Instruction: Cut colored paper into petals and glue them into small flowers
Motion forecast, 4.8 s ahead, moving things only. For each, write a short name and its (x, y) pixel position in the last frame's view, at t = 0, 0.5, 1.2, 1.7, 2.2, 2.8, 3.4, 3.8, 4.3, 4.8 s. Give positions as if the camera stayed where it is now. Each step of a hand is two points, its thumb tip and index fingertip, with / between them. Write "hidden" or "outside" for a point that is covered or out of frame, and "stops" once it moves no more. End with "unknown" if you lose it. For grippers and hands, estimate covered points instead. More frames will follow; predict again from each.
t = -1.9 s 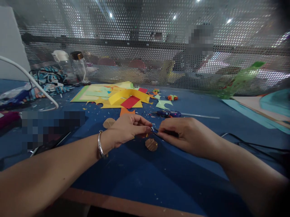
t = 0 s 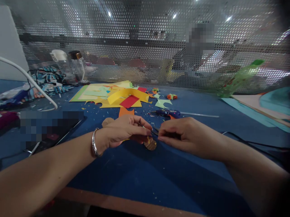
left hand: (155, 134)/(152, 129) (149, 136)/(152, 131) (148, 130)/(155, 130) (147, 137)/(157, 132) (149, 139)/(151, 134) (152, 144)/(151, 135) (154, 138)/(153, 133) (152, 141)/(152, 134) (146, 134)/(153, 134) (146, 138)/(152, 141)
right hand: (161, 138)/(164, 144) (160, 135)/(163, 141) (159, 133)/(170, 141) (160, 136)/(164, 143) (160, 137)/(162, 141) (160, 140)/(166, 145) (161, 139)/(167, 146) (160, 139)/(165, 145) (159, 136)/(167, 144) (161, 138)/(169, 145)

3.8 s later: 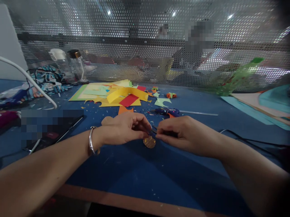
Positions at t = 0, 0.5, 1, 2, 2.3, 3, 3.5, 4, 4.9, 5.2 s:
thin blue stick: (154, 133) (154, 129) (155, 131) (154, 140) (154, 140) (153, 127) (153, 131) (152, 135) (153, 135) (153, 133)
small yellow paper strip: (146, 139) (145, 138) (147, 140) (146, 146) (146, 148) (142, 131) (144, 135) (145, 139) (146, 139) (146, 135)
left hand: (150, 138)/(151, 132) (144, 132)/(151, 131) (145, 136)/(150, 139) (153, 139)/(155, 134) (152, 143)/(156, 134) (142, 128)/(147, 128) (146, 134)/(145, 130) (146, 140)/(143, 133) (149, 139)/(146, 130) (150, 133)/(147, 132)
right hand: (158, 136)/(163, 142) (157, 133)/(165, 141) (159, 135)/(167, 142) (157, 140)/(165, 147) (158, 140)/(166, 147) (159, 125)/(159, 128) (157, 131)/(160, 135) (156, 134)/(160, 138) (159, 135)/(164, 140) (158, 134)/(163, 139)

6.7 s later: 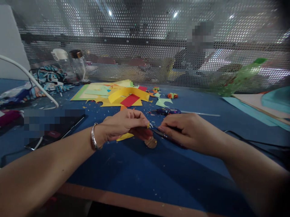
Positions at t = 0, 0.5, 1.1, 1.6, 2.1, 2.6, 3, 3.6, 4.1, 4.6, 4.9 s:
small yellow paper strip: (149, 127) (148, 135) (147, 133) (148, 128) (147, 130) (146, 130) (146, 133) (146, 133) (143, 134) (143, 132) (144, 129)
left hand: (154, 123)/(147, 126) (156, 130)/(151, 128) (154, 123)/(151, 127) (153, 125)/(156, 119) (153, 131)/(155, 121) (150, 126)/(155, 118) (148, 129)/(150, 125) (150, 129)/(150, 127) (146, 133)/(147, 126) (146, 134)/(146, 124) (146, 132)/(147, 122)
right hand: (160, 128)/(166, 137) (160, 130)/(167, 137) (160, 131)/(164, 138) (161, 131)/(164, 138) (161, 132)/(165, 139) (160, 127)/(165, 136) (160, 128)/(163, 134) stops

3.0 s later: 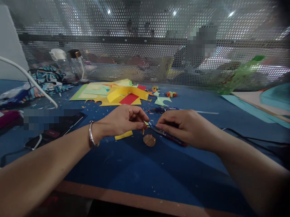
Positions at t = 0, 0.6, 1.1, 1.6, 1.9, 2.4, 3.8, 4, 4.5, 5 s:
thin blue stick: (152, 127) (152, 128) (150, 129) (150, 128) (151, 127) (150, 124) (161, 118) (161, 122) (161, 114) (192, 95)
small yellow paper strip: (144, 131) (144, 131) (141, 132) (141, 130) (142, 127) hidden (139, 116) (141, 119) (143, 118) (143, 119)
left hand: (146, 127)/(148, 123) (148, 127)/(148, 125) (144, 132)/(145, 124) (144, 132)/(144, 123) (143, 131)/(145, 120) (144, 129)/(143, 113) (140, 117)/(135, 108) (142, 120)/(140, 113) (144, 120)/(143, 114) (147, 120)/(144, 116)
right hand: (158, 126)/(160, 132) (157, 129)/(160, 133) (155, 130)/(158, 133) (156, 128)/(159, 133) (157, 128)/(160, 132) (156, 124)/(159, 128) (165, 119)/(170, 124) (166, 122)/(173, 128) (163, 114)/(166, 119) (168, 108)/(169, 111)

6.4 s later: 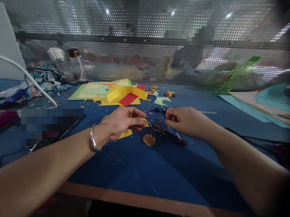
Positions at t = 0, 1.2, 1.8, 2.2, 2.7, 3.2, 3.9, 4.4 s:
small yellow paper strip: (145, 120) (139, 134) stops
green and yellow paper flower: (147, 124) (147, 124) (147, 124) (147, 124) (147, 122) (147, 125) (149, 115) (149, 114)
right hand: (167, 122)/(173, 125) (164, 120)/(167, 123) (166, 120)/(167, 122) (163, 120)/(164, 123) (159, 121)/(159, 124) (157, 119)/(156, 122) (154, 114)/(155, 119) (155, 115)/(155, 119)

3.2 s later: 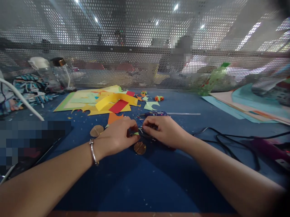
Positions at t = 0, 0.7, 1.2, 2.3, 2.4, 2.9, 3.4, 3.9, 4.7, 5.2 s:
green and yellow paper flower: (137, 133) (138, 124) (138, 123) (140, 128) (140, 128) (139, 127) (138, 134) (137, 142) (142, 125) (141, 125)
left hand: (136, 134)/(135, 133) (135, 123)/(133, 125) (136, 122)/(130, 124) (139, 126)/(135, 128) (138, 127)/(137, 125) (137, 130)/(137, 128) (137, 129)/(134, 129) (138, 134)/(137, 134) (137, 128)/(137, 124) (134, 127)/(136, 127)
right hand: (145, 128)/(144, 131) (141, 125)/(142, 129) (142, 125)/(142, 129) (144, 129)/(142, 131) (144, 130)/(142, 132) (143, 130)/(141, 133) (143, 134)/(135, 132) (142, 144)/(134, 141) (146, 128)/(142, 126) (146, 128)/(141, 127)

